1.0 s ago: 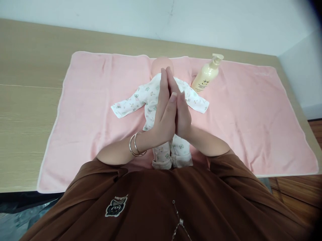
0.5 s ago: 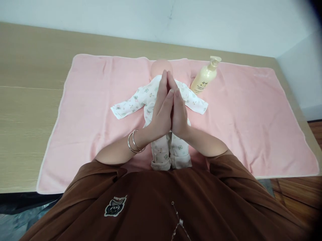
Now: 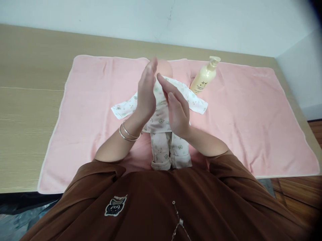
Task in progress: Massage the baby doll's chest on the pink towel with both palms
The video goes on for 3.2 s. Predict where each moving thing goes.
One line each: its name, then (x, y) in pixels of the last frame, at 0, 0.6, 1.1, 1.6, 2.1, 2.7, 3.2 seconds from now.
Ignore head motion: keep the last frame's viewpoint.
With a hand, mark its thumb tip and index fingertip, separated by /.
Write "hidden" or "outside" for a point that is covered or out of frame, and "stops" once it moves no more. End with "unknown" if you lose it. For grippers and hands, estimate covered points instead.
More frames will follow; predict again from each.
left hand: (147, 64)/(157, 59) (152, 85)/(156, 82) (151, 87)/(156, 84) (149, 86)/(152, 80) (151, 87)/(154, 83) (163, 92)/(164, 86) (165, 93)/(162, 86)
right hand: (167, 96)/(154, 78) (162, 93)/(161, 82) (162, 93)/(164, 81) (161, 93)/(167, 80) (162, 93)/(169, 80) (166, 90)/(172, 80) (167, 87)/(170, 80)

